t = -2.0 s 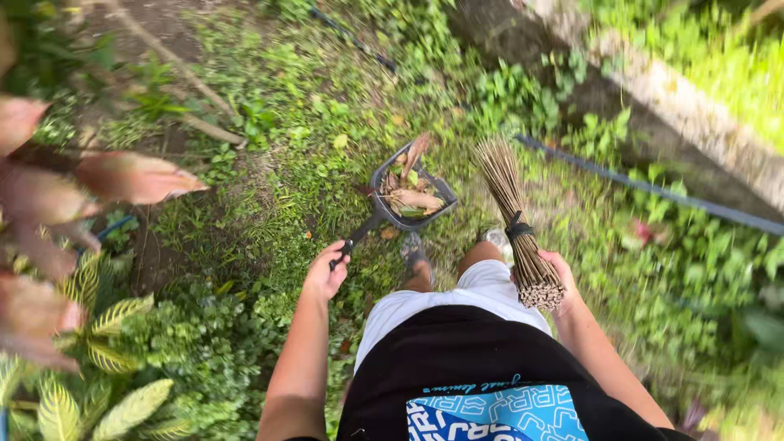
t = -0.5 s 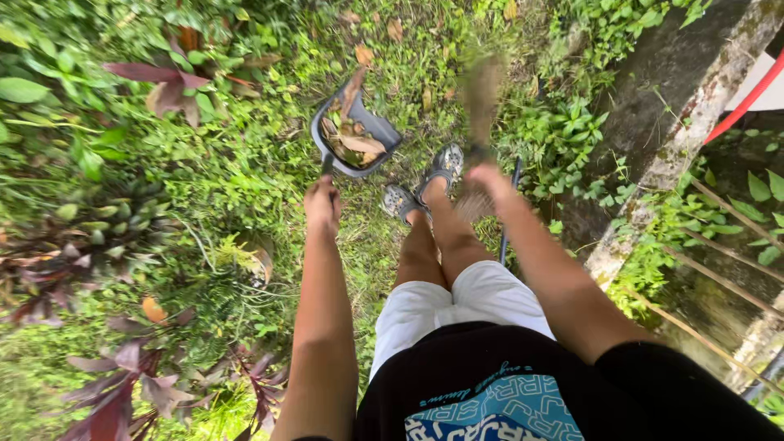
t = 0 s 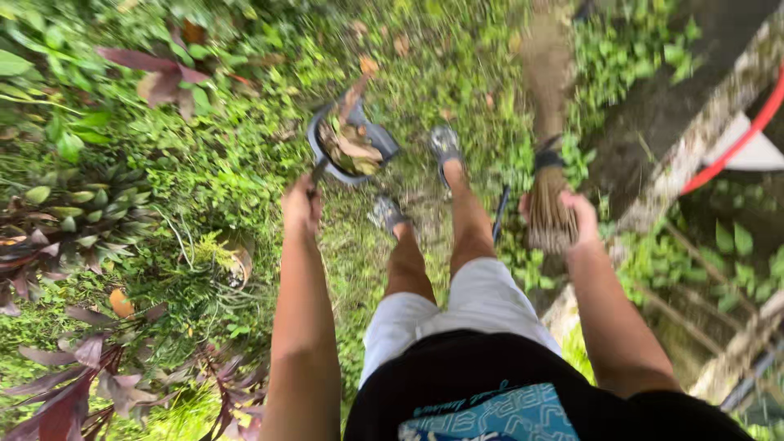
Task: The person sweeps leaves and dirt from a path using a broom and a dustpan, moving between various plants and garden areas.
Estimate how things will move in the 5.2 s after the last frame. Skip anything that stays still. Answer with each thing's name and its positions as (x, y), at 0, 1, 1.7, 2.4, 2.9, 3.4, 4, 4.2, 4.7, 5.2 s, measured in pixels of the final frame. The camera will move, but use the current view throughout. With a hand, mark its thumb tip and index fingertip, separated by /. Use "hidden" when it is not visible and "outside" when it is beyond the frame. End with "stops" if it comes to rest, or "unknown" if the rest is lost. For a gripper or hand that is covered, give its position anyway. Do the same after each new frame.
dark gray long-handled dustpan: (349, 145) (337, 113) (328, 127) (321, 140) (317, 136) (316, 135) (314, 135) (316, 139) (323, 159) (388, 156)
bundled stick broom: (549, 141) outside (423, 63) (496, 114) (455, 149) (440, 182) (437, 183) (450, 132) (437, 217) (543, 239)
left hand: (307, 181)/(308, 176) (314, 165)/(315, 164) (314, 169)/(316, 164) (311, 181)/(313, 175) (308, 173)/(311, 170) (307, 173)/(309, 170) (308, 174)/(310, 169) (310, 173)/(312, 169) (319, 206)/(318, 196) (331, 240)/(338, 217)
right hand: (552, 195)/(540, 188) (486, 54)/(493, 62) (445, 120)/(452, 107) (493, 145)/(491, 158) (483, 189)/(479, 193) (470, 217)/(471, 212) (471, 216)/(472, 222) (460, 175)/(461, 179) (462, 247)/(458, 252) (537, 270)/(516, 265)

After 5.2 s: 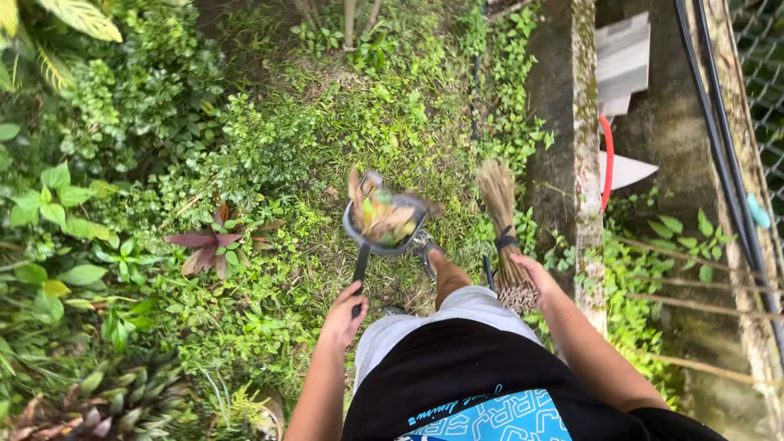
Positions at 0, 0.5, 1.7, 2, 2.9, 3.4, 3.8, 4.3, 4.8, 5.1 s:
dark gray long-handled dustpan: (382, 224) (444, 144) outside outside outside outside outside outside outside outside
bundled stick broom: (505, 235) (510, 219) outside outside outside outside outside outside outside outside
left hand: (361, 298)/(361, 282) (425, 211)/(426, 197) outside outside outside outside outside outside outside outside
right hand: (512, 256)/(500, 264) (523, 243)/(505, 250) (550, 10)/(529, 22) outside outside outside outside outside outside outside

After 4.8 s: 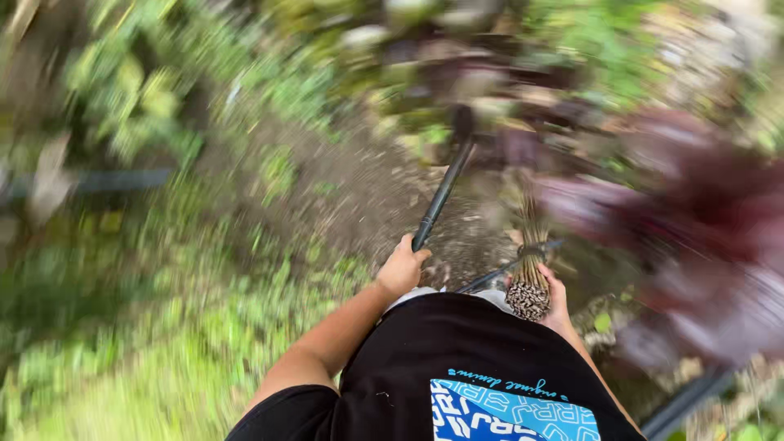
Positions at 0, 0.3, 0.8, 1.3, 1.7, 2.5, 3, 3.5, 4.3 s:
dark gray long-handled dustpan: (458, 153) (305, 153) (198, 206) (149, 161) (77, 121) (3, 96) outside outside outside
bundled stick broom: (530, 255) (399, 227) (285, 195) (192, 109) (123, 73) outside outside outside outside
left hand: (418, 266)/(430, 254) (321, 289)/(325, 271) (234, 273)/(231, 261) (179, 194)/(180, 191) (122, 147)/(122, 146) (27, 113)/(27, 113) (2, 76)/(4, 74) outside outside
right hand: (543, 266)/(520, 268) (417, 230)/(401, 242) (304, 202)/(301, 220) (209, 107)/(220, 127) (134, 66)/(149, 78) outside/(22, 41) outside outside outside

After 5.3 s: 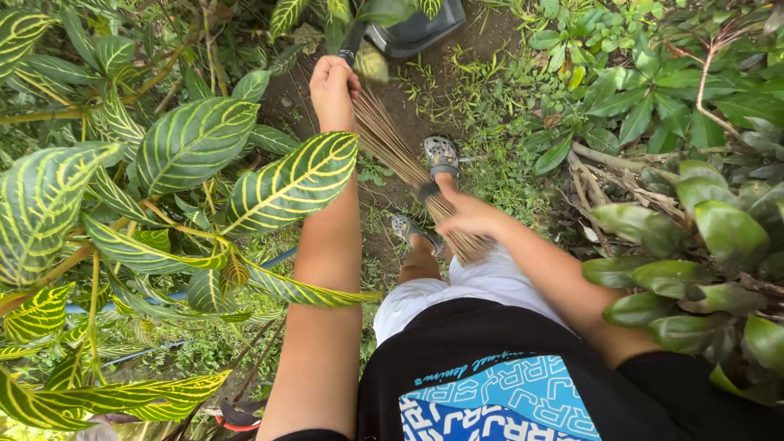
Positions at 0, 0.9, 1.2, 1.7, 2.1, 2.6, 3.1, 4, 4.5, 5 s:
dark gray long-handled dustpan: (410, 25) (396, 168) (357, 271) (346, 347) (357, 368) (366, 336) (371, 316) (367, 334) stops
bundled stick broom: (416, 178) (434, 259) (420, 280) (431, 308) (412, 315) (384, 267) (429, 294) (419, 335) (423, 319) (410, 312)
left hand: (343, 68)/(346, 69) (377, 240)/(377, 236) (373, 339)/(372, 336) (389, 426)/(389, 425) (398, 430)/(396, 430) (378, 360)/(382, 362) (384, 334)/(389, 333) (385, 350)/(389, 348) stops
right hand: (441, 230)/(440, 184) (442, 279)/(440, 262) (435, 309)/(431, 283) (440, 331)/(438, 311) (442, 338)/(437, 322) (407, 293)/(409, 260) (447, 327)/(448, 318) (439, 353)/(436, 337) (440, 346)/(443, 323) (434, 343)/(429, 313)

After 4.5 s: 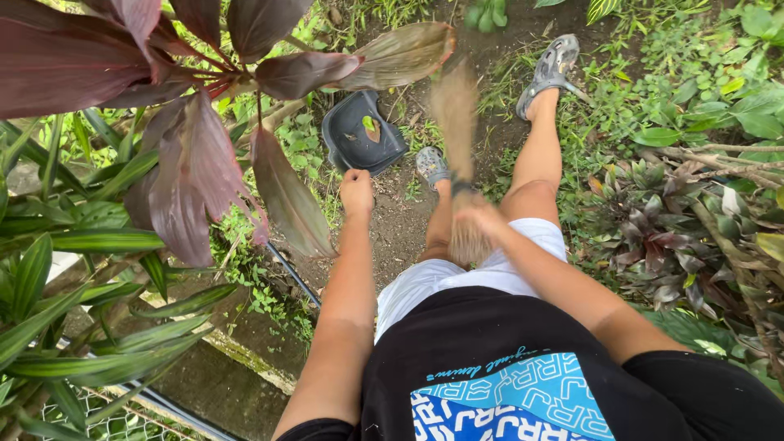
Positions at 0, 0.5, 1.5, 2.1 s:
dark gray long-handled dustpan: (363, 135) (361, 136) (357, 139) outside
bundled stick broom: (459, 169) (452, 148) (451, 208) outside
left hand: (364, 173)/(366, 178) (362, 177)/(365, 182) (361, 187)/(362, 193) (432, 200)/(431, 195)
right hand: (459, 213)/(470, 195) (453, 205)/(469, 168) (482, 231)/(469, 229) (773, 114)/(708, 104)

